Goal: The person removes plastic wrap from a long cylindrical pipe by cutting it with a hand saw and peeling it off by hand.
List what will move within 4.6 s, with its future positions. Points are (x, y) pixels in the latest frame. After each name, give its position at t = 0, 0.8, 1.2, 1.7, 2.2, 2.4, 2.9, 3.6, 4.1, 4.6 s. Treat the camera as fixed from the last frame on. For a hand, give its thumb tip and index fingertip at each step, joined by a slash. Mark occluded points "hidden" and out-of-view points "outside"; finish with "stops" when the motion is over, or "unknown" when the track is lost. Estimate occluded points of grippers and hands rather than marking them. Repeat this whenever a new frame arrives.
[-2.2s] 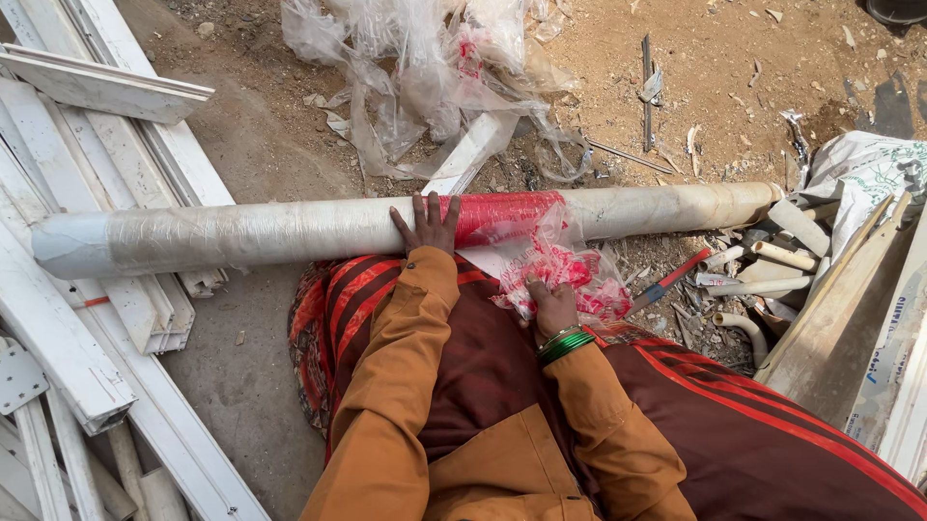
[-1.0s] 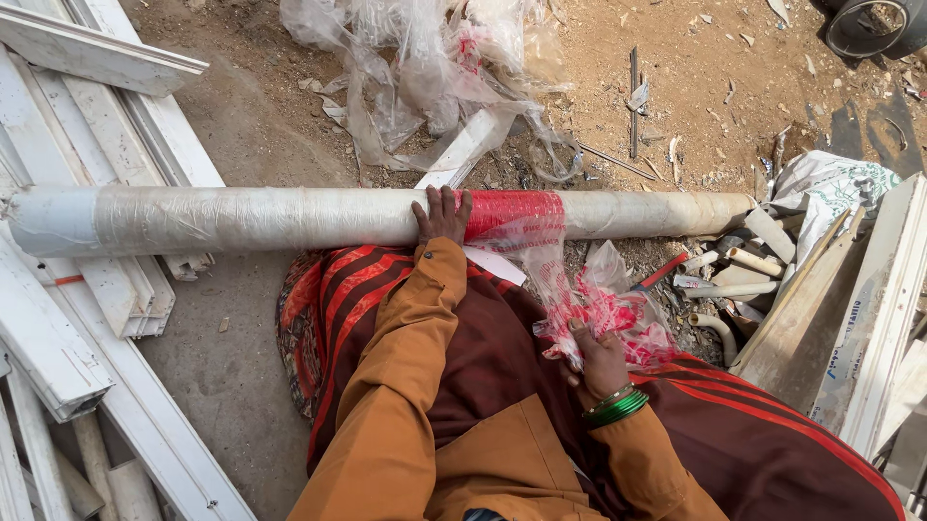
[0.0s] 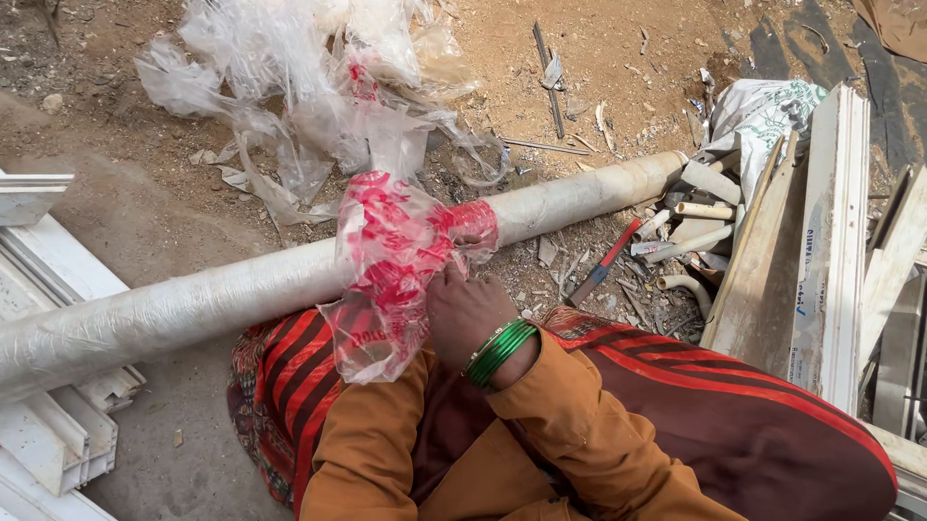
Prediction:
long white pipe with red band: (311, 275) (311, 275) (311, 275) (306, 278) (277, 268) (298, 255) (287, 263) (293, 251) (294, 263) (294, 273)
crumpled red-printed plastic wrap: (388, 268) (384, 181) (386, 178) (375, 166) (335, 163) (331, 176) (336, 216) (317, 195) (313, 221) (325, 228)
left hand: (412, 203)/(431, 207) (402, 204)/(445, 211) (411, 199)/(446, 209) (377, 161)/(399, 183) (309, 170)/(337, 175) (309, 179)/(331, 189) (329, 216)/(353, 238) (320, 220)/(294, 212) (281, 268)/(245, 250) (462, 270)/(458, 201)
right hand: (437, 310)/(441, 283) (477, 255)/(483, 251) (478, 238)/(466, 249) (484, 253)/(489, 249) (499, 277)/(505, 276) (517, 292)/(525, 294) (512, 254)/(517, 236) (506, 238)/(497, 215) (502, 205)/(507, 208) (500, 228)/(504, 227)

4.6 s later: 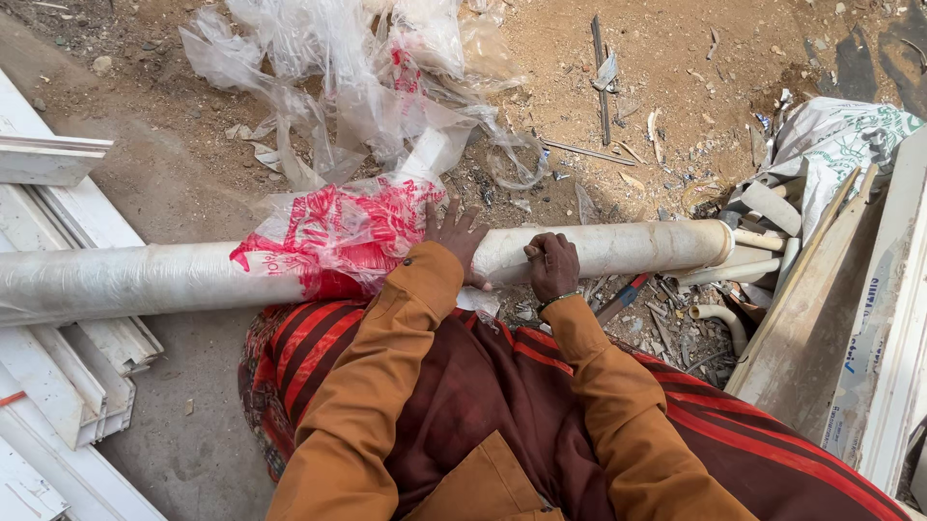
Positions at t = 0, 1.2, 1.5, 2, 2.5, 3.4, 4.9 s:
long white pipe with red band: (322, 268) (330, 258) (335, 264) (334, 259) (337, 259) (322, 269) (341, 238)
left hand: (488, 287)/(493, 217) (483, 235)/(486, 222) (486, 239)/(485, 217) (482, 227)/(481, 221) (484, 226)/(483, 220) (515, 253)/(510, 248) (391, 159)/(401, 167)
right hand: (531, 247)/(535, 246) (513, 267)/(536, 233) (491, 255)/(501, 234) (494, 247)/(511, 230) (517, 271)/(537, 254) (511, 286)/(501, 276) (483, 301)/(512, 241)

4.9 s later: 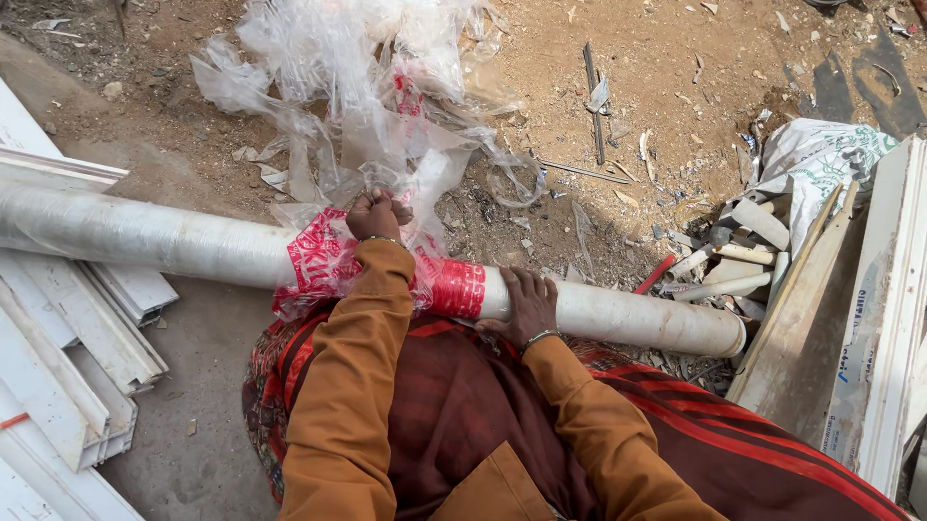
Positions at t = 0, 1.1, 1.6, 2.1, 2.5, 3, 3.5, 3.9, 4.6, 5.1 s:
long white pipe with red band: (336, 266) (367, 260) (379, 258) (400, 239) (387, 234) (376, 235) (363, 250) (363, 235) (378, 245) (390, 253)
crumpled red-printed plastic wrap: (345, 253) (309, 260) (318, 254) (342, 263) (364, 278) (358, 319) (350, 348) (340, 347) (184, 377) (419, 190)
left hand: (385, 188)/(395, 195) outside (378, 285)/(372, 276) (416, 263)/(412, 257) (414, 270)/(408, 267) (387, 324)/(380, 316) (379, 323)/(361, 310) (374, 328)/(369, 324) (210, 375)/(176, 374) (401, 188)/(378, 152)
right hand: (478, 326)/(506, 266) (510, 328)/(520, 260) (476, 315)/(490, 250) (447, 302)/(457, 232) (449, 291)/(455, 224) (462, 287)/(454, 217) (447, 273)/(446, 238) (396, 220)/(397, 205) (396, 225)/(402, 207) (444, 221)/(437, 160)

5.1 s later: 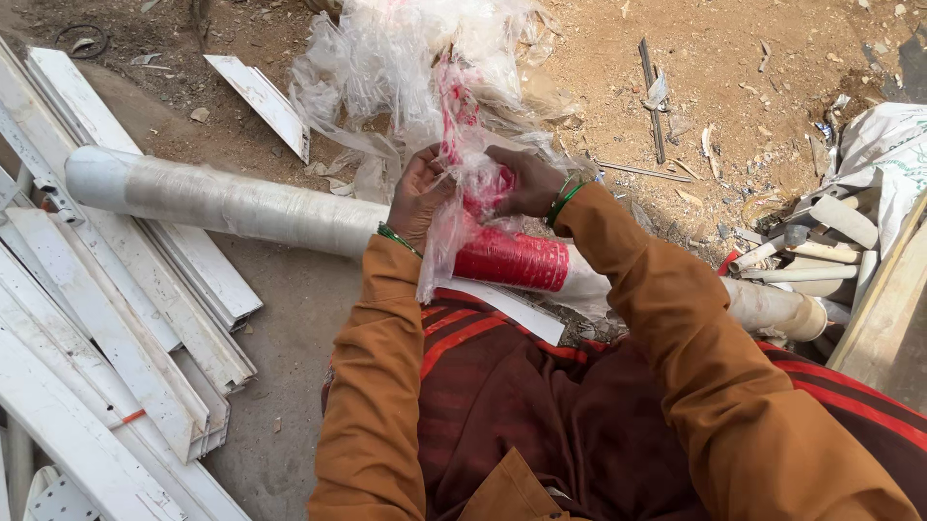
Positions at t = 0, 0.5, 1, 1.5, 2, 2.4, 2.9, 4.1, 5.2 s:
long white pipe with red band: (442, 245) (408, 227) (388, 253) (382, 262) (377, 269) (384, 261) (379, 279) (396, 283) (412, 290)
crumpled red-printed plastic wrap: (466, 181) (541, 155) (612, 129) stops
small clear plastic scrap: hidden (420, 219) (429, 248) (518, 151) (518, 194) stops
thin strip of clear plastic wrap: hidden hidden hidden hidden (559, 317) (552, 273) (559, 237) (515, 265) (508, 304)
left hand: (449, 180)/(425, 147) (422, 192)/(396, 190) (409, 221)/(392, 221) (429, 258)/(391, 240) (493, 244)/(476, 246) (520, 249)/(497, 242) (521, 285)/(495, 258) (529, 273)/(538, 267) (530, 311)/(530, 305)

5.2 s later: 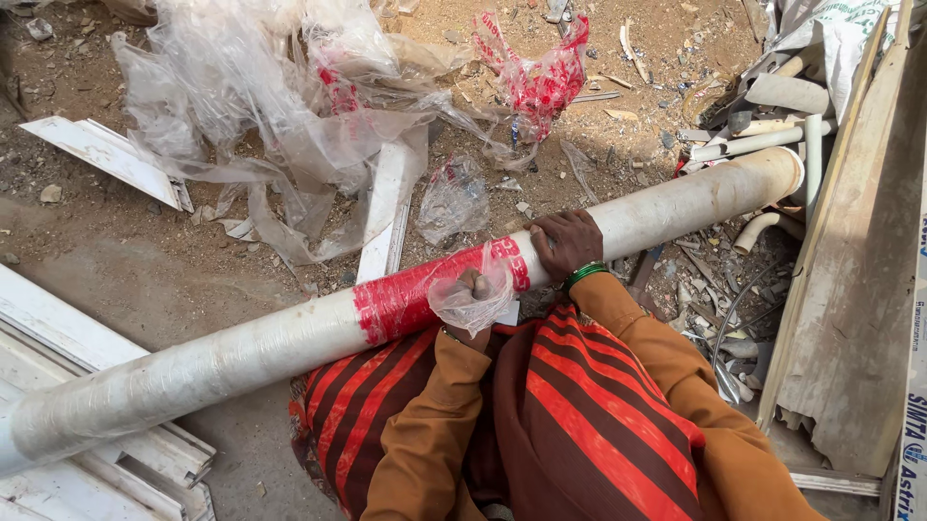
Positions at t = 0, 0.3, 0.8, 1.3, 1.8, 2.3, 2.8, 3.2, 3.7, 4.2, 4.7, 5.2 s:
long white pipe with red band: (365, 314) (366, 312) (359, 296) (339, 261) (328, 261) (329, 261) (333, 245) (335, 227) (334, 245) (330, 255) (330, 250) (334, 248)
thin strip of clear plastic wrap: (472, 294) (462, 323) (432, 272) (522, 254) (519, 268) (507, 282) (495, 289) (502, 257) (497, 268) (457, 229) (460, 241) (445, 272)
left hand: (496, 297)/(495, 288) (491, 326)/(488, 312) (441, 282)/(420, 255) (463, 269)/(448, 203) (475, 287)/(460, 203) (482, 281)/(462, 198) (487, 269)/(478, 187) (474, 257)/(478, 197) (509, 264)/(486, 255) (452, 227)/(460, 230) (449, 252)/(454, 253) (433, 306)/(433, 291)
right hand: (536, 229)/(531, 228) (537, 227)/(533, 226) (515, 210)/(523, 208) (499, 186)/(504, 192) (520, 220)/(527, 218) (508, 261)/(513, 254) (488, 283)/(494, 279) (496, 218)/(495, 223) (493, 240)/(492, 244) (496, 222)/(497, 205) (494, 198)/(496, 196) (501, 194)/(503, 193)

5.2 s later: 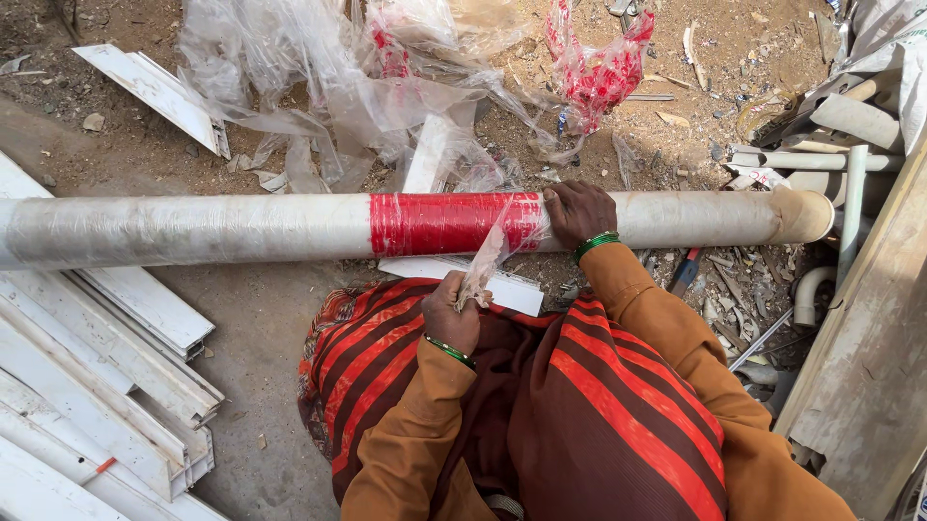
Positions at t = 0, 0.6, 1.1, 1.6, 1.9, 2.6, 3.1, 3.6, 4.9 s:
long white pipe with red band: (380, 226) (373, 222) (386, 226) (385, 229) (388, 227) (399, 229) (401, 229) (400, 219) (388, 220)
thin strip of clear plastic wrap: (487, 260) (455, 263) (488, 244) (512, 308) (503, 305) (466, 385) (473, 276) (490, 270) (487, 273)
left hand: (471, 293)/(474, 278) (426, 256)/(415, 236) (495, 237)/(484, 226) (502, 250)/(495, 261) (494, 287)/(493, 296) (455, 399)/(463, 413) (490, 265)/(437, 260) (491, 241)/(485, 256) (480, 244)/(474, 231)
right hand: (549, 191)/(549, 191) (544, 194)/(543, 192) (519, 201)/(517, 194) (522, 193)/(525, 199) (522, 187)/(527, 199) (516, 181)/(522, 196) (514, 188)/(521, 197) (502, 201)/(505, 185) (668, 272)/(708, 264)

